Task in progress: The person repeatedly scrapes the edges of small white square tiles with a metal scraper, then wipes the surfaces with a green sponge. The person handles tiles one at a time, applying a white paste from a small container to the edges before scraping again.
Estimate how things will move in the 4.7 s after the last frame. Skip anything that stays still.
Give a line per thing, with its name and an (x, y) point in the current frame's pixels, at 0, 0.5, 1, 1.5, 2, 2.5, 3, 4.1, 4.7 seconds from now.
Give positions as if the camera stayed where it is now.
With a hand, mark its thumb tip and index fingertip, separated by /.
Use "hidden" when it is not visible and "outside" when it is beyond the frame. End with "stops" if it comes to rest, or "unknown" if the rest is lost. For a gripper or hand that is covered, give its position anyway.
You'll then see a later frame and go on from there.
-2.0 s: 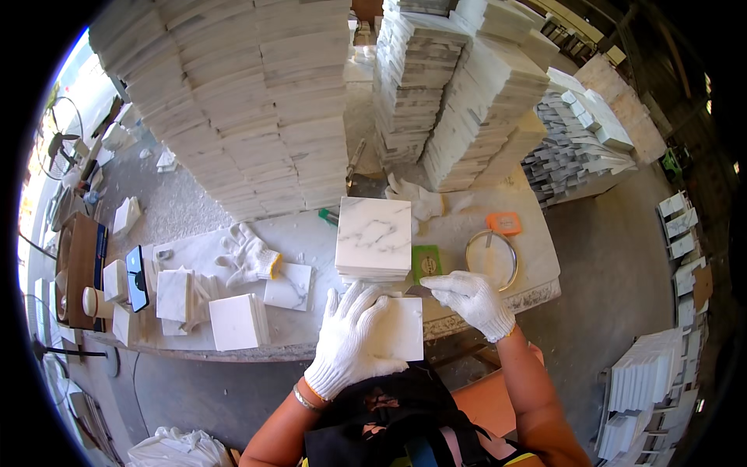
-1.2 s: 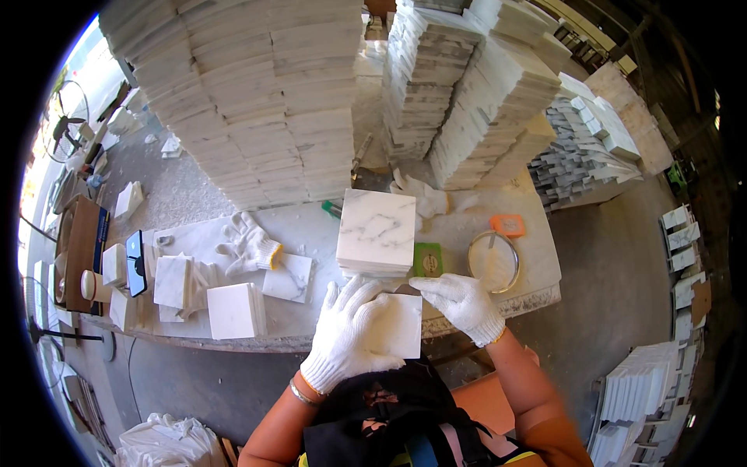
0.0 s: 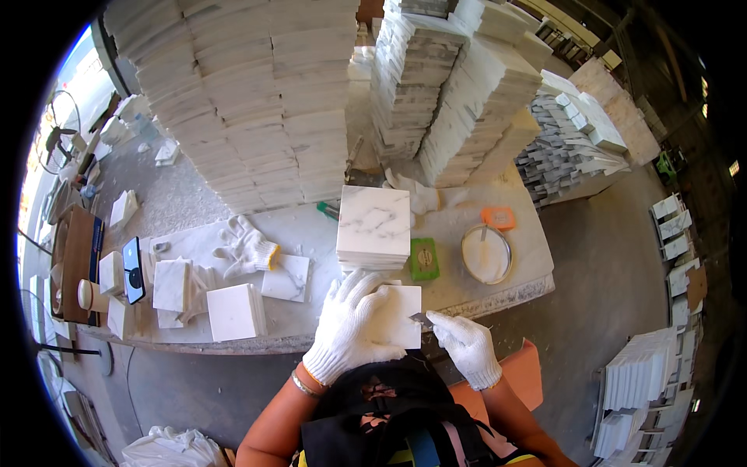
flat metal scraper blade: (421, 319) (408, 314) (419, 308) (417, 327) (406, 295) (417, 314) (410, 319) (418, 314) (417, 296)
right hand: (439, 331)/(432, 314) (428, 319)/(420, 302) (437, 318)/(430, 300) (429, 341)/(423, 324) (423, 305)/(415, 288) (431, 322)/(426, 305) (427, 329)/(420, 311) (433, 325)/(425, 311) (435, 309)/(425, 294)

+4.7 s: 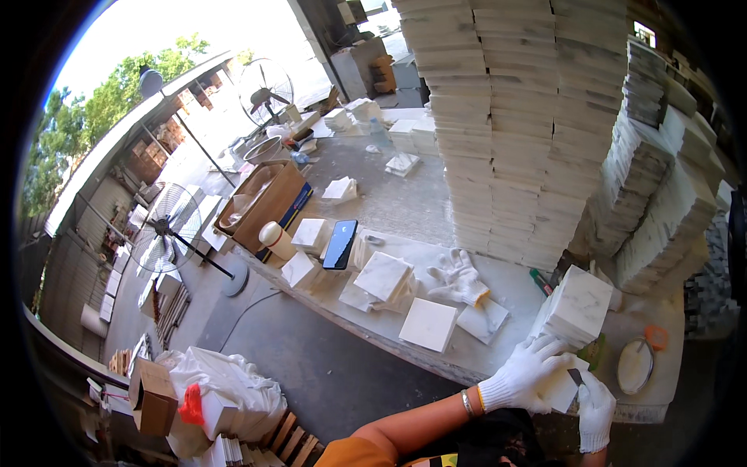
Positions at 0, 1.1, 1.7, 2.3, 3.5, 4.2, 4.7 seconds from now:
flat metal scraper blade: (575, 377) (567, 392) (565, 383) (566, 387) (548, 388) (541, 399) (573, 383)
left hand: (543, 402)/(571, 357) (538, 411)/(563, 357) (535, 406)/(562, 357) (535, 405)/(562, 357) (540, 400)/(557, 352) (530, 398)/(553, 349) (562, 415)/(563, 385)
right hand: (582, 394)/(582, 378) (568, 412)/(575, 389) (572, 399)/(575, 379) (574, 400)/(575, 382) (557, 398)/(555, 380) (550, 406)/(548, 389) (561, 411)/(583, 373)

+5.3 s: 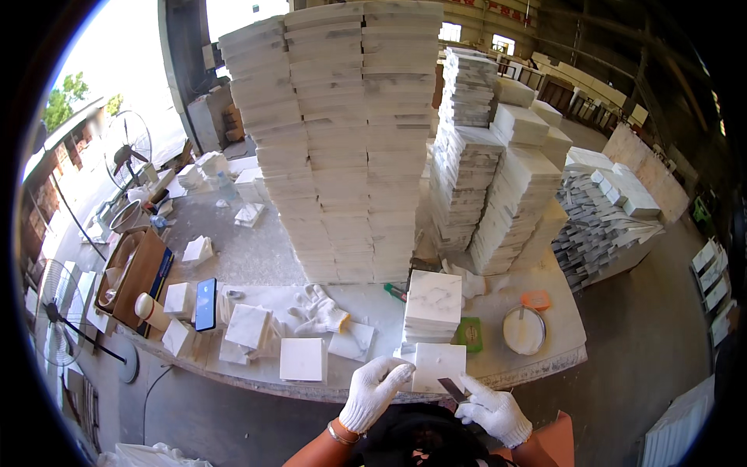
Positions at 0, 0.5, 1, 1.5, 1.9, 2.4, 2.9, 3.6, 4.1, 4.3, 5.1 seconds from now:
flat metal scraper blade: (453, 390) (468, 358) (451, 388) (455, 402) (476, 356) (451, 370) (449, 375) (447, 393) (464, 360) (450, 355) (439, 374)
left hand: (412, 372)/(412, 373) (435, 403)/(434, 351) (435, 402)/(433, 350) (433, 404)/(433, 354) (413, 419)/(413, 401) (437, 402)/(426, 348) (441, 401)/(428, 348) (439, 403)/(426, 347) (439, 400)/(447, 351) (440, 402)/(449, 358) (431, 401)/(448, 358)
right hand: (465, 408)/(463, 380) (479, 370)/(477, 357) (468, 395)/(458, 380) (472, 405)/(464, 390) (486, 370)/(482, 354) (465, 379)/(458, 365) (464, 382)/(455, 370) (466, 395)/(455, 382) (469, 370)/(463, 364) (456, 365)/(446, 353) (450, 379)/(436, 366)

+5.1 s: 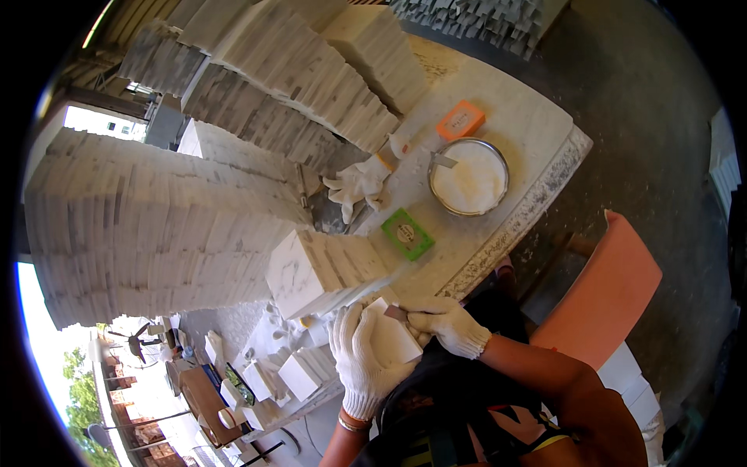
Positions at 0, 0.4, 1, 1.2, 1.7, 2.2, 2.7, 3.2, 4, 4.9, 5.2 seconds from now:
flat metal scraper blade: (398, 313) (375, 287) (382, 298) (402, 324) (405, 324) (412, 334) (412, 326) (431, 290) (415, 363) (447, 317) (462, 246)
left hand: (410, 349)/(371, 312) (407, 348)/(371, 312) (408, 350)/(371, 312) (412, 348)/(371, 313) (406, 349)/(374, 312) (404, 349)/(372, 309) (407, 343)/(369, 307) (406, 358)/(356, 318) (361, 381)/(361, 373) (418, 361)/(362, 323) (436, 355)/(380, 313)
right hand: (409, 314)/(394, 302) (387, 292)/(371, 280) (396, 305)/(380, 292) (410, 325)/(394, 311) (413, 328)/(398, 315) (419, 336)/(403, 323) (420, 331)/(405, 318) (453, 306)/(438, 273) (439, 375)/(407, 346) (464, 324)/(446, 302) (479, 267)/(467, 230)

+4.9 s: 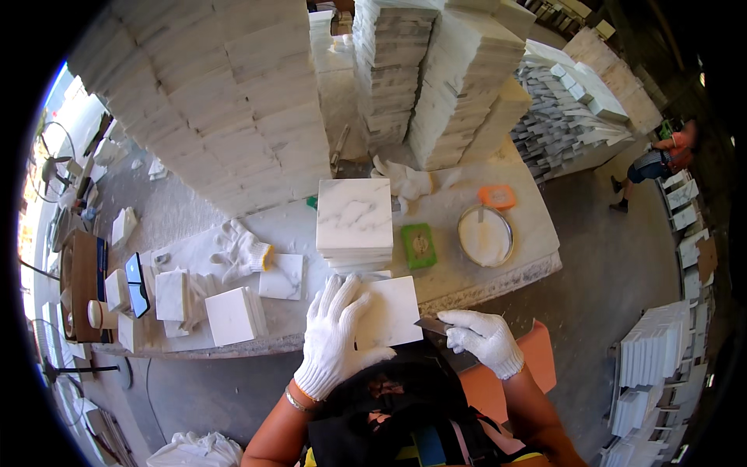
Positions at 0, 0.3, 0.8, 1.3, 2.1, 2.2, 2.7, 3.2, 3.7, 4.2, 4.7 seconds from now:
white square marble tile: (388, 313) (389, 312) (391, 312) (406, 317) (443, 280) (439, 288) (383, 306) (398, 311) stops
flat metal scraper blade: (433, 326) (467, 278) (489, 245) (486, 250) (493, 251) stops
green sponge block: (418, 245) (418, 245) (418, 245) (418, 245) (418, 245) (418, 245) (409, 242) (444, 281) (421, 278) (432, 317) (434, 336)
left hand: (389, 354)/(367, 295) (405, 355)/(384, 294) (403, 336)/(387, 281) (443, 354)/(385, 282) (451, 303)/(441, 252) (441, 315)/(429, 265) (406, 342)/(374, 286) (408, 346)/(389, 291) (404, 348)/(389, 289) (401, 352)/(392, 289) (399, 347)/(394, 291)
right hand: (449, 336)/(442, 312) (475, 298)/(476, 269) (494, 251)/(490, 239) (490, 244)/(489, 233) (462, 293)/(443, 282) (470, 308)/(451, 285) (407, 265)/(413, 229) (453, 299)/(439, 254) (420, 309)/(426, 267) (426, 340)/(435, 300) (426, 355)/(431, 319)

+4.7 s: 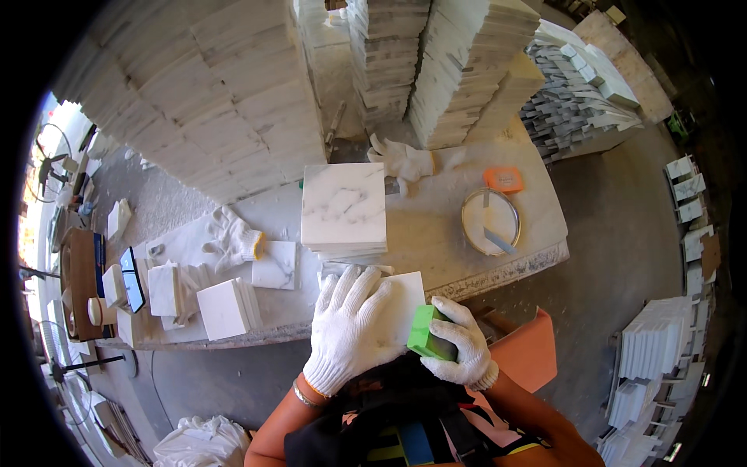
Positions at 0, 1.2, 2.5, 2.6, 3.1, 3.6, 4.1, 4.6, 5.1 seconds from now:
flat metal scraper blade: (500, 241) (500, 241) (498, 241) (498, 239) (487, 245) (405, 283) (410, 276) (409, 310) (410, 303)
green sponge block: (432, 334) (402, 231) stops
left hand: (395, 343)/(391, 286) (399, 349)/(393, 288) (393, 344)/(386, 287) (392, 344)/(384, 282) (393, 348)/(373, 286) stops
right hand: (424, 352)/(430, 316) (411, 291)/(407, 263) (501, 252)/(508, 241) (496, 243)/(509, 237) (498, 261)/(497, 250) (425, 291)/(414, 274) (430, 287)/(419, 272) (431, 319)/(419, 302) (430, 313)/(418, 295)

